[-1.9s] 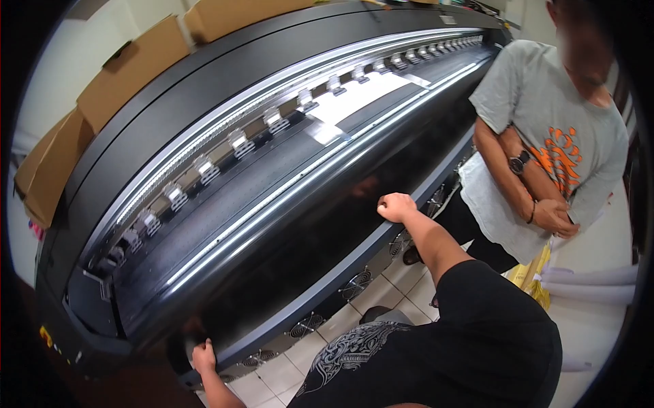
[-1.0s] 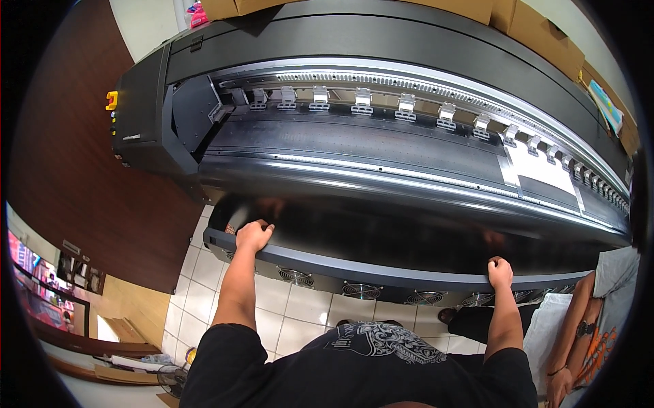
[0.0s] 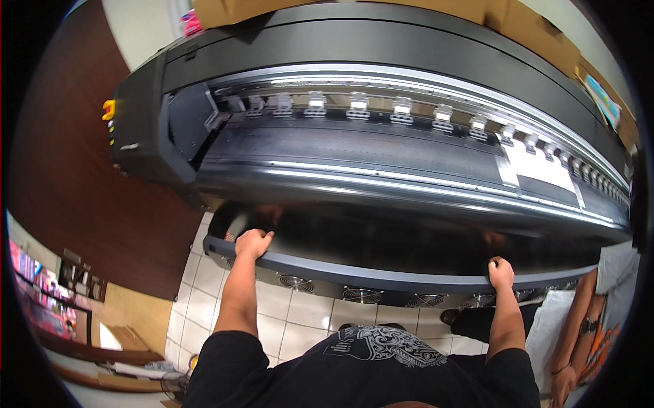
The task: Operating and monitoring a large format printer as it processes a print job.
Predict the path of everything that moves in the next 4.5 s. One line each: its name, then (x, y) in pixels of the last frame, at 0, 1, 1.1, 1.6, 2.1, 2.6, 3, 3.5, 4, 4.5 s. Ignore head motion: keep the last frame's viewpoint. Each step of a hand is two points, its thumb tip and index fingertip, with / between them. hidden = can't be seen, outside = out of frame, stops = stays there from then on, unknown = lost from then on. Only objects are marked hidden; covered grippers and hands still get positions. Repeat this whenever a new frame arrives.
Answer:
left hand: (272, 234)/(264, 238) (261, 235)/(254, 238) (263, 234)/(255, 238) (264, 232)/(256, 235) (263, 233)/(254, 236) (263, 232)/(255, 236) (262, 233)/(254, 236) (259, 236)/(250, 240) (270, 231)/(258, 234) (262, 232)/(254, 239)
right hand: (493, 262)/(492, 261) (488, 264)/(487, 262) (489, 263)/(488, 261) (488, 263)/(487, 260) (488, 262)/(488, 259) (488, 263)/(487, 259) (486, 262)/(486, 260) (480, 260)/(479, 257) (484, 263)/(483, 261) (487, 264)/(486, 263)

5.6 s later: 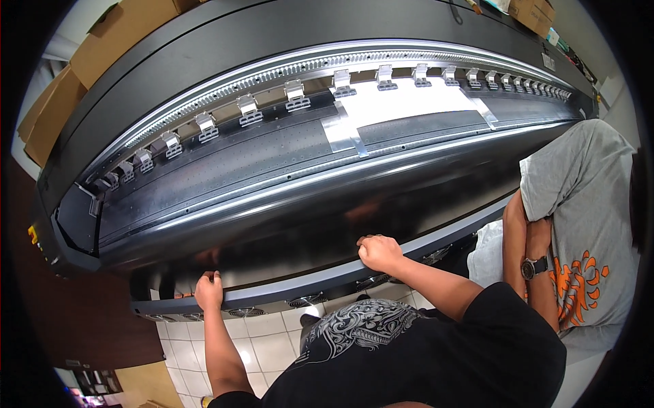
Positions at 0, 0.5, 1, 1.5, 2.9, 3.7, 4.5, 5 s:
left hand: (216, 273)/(213, 277) (215, 273)/(213, 277) (221, 274)/(220, 276) (223, 270)/(222, 277) (234, 270)/(228, 269) stops
right hand: (364, 248)/(362, 245) (361, 247)/(361, 245) (361, 242)/(363, 235) (368, 236)/(369, 233) stops

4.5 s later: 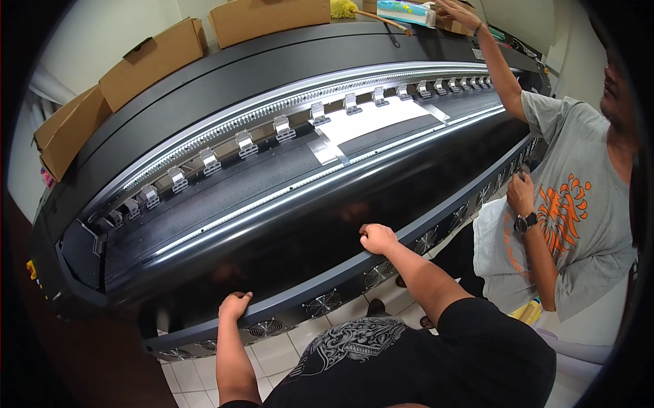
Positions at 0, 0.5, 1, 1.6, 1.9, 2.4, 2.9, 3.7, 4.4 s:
left hand: (250, 294)/(244, 296) (250, 294)/(244, 296) (244, 291)/(242, 300) (236, 293)/(234, 297) (242, 288)/(239, 290) (236, 290)/(235, 295) (237, 289)/(236, 293) (234, 291)/(232, 294) (252, 290)/(249, 293)
right hand: (365, 237)/(364, 231) (364, 238)/(362, 233) (363, 237)/(360, 233) (417, 223)/(416, 223) (598, 306)/(593, 277) (402, 292)/(412, 296) (360, 310)/(378, 310) (371, 311)/(384, 312) (426, 229)/(421, 229)

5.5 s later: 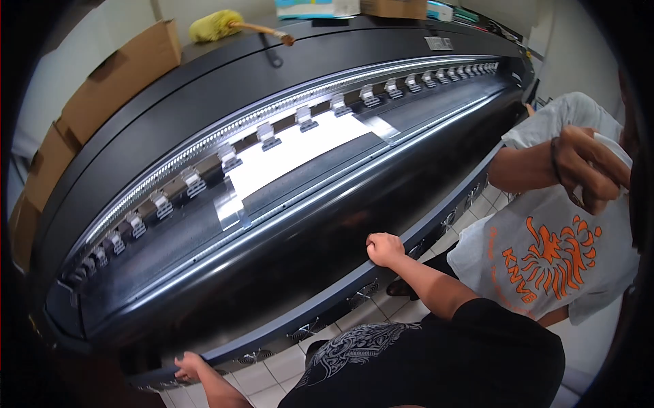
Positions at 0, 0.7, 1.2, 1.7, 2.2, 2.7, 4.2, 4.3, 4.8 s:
right hand: (374, 244)/(371, 244) (383, 237)/(381, 236) (385, 235)/(384, 235) unknown

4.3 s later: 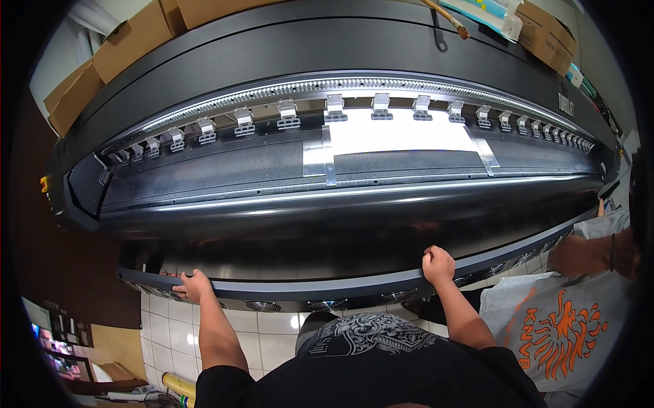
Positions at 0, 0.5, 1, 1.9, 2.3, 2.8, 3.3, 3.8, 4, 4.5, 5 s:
left hand: (194, 273)/(182, 274) (195, 274)/(183, 276) (195, 273)/(184, 274) (196, 278)/(187, 280) (195, 272)/(184, 272) (199, 264)/(192, 261) (216, 260)/(210, 264) stops
right hand: (429, 254)/(428, 253) (429, 256)/(429, 255) (429, 256)/(428, 255) (428, 257)/(427, 255) (427, 253)/(426, 253) (424, 255)/(425, 247) (420, 258)/(416, 251) (419, 257)/(414, 248) stops

